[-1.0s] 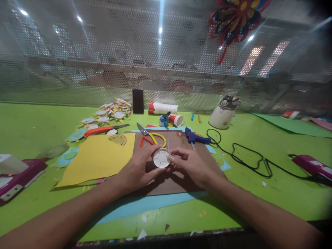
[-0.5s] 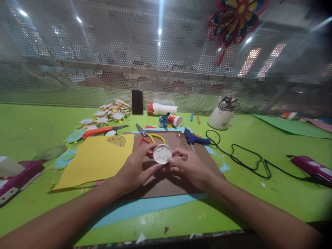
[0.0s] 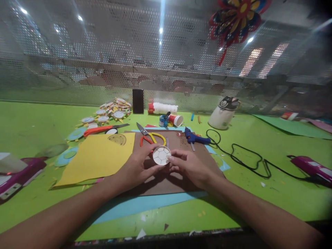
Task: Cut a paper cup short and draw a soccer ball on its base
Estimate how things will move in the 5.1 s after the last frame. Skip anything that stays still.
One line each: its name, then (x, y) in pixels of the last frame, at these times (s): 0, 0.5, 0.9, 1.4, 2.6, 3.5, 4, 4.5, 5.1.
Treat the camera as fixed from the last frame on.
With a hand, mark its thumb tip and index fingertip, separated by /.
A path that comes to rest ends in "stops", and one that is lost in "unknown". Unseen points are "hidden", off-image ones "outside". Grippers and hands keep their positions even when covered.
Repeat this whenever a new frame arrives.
short paper cup with soccer ball drawing: (162, 156) (162, 157) (161, 158) (161, 160) (159, 159) (162, 159) (159, 158) (158, 158) (155, 154)
left hand: (161, 165)/(162, 147) (161, 168)/(163, 146) (161, 167)/(162, 149) (162, 170)/(161, 153) (161, 169)/(156, 150) (161, 170)/(161, 152) (162, 167)/(161, 148) (157, 166)/(161, 150) (157, 163)/(156, 145)
right hand: (168, 159)/(164, 160) (169, 156)/(167, 160) (171, 151)/(168, 160) (169, 152)/(170, 166) (167, 160)/(166, 163) (169, 159)/(166, 159) (167, 164)/(165, 162) (170, 161)/(166, 162) (175, 152)/(173, 153)

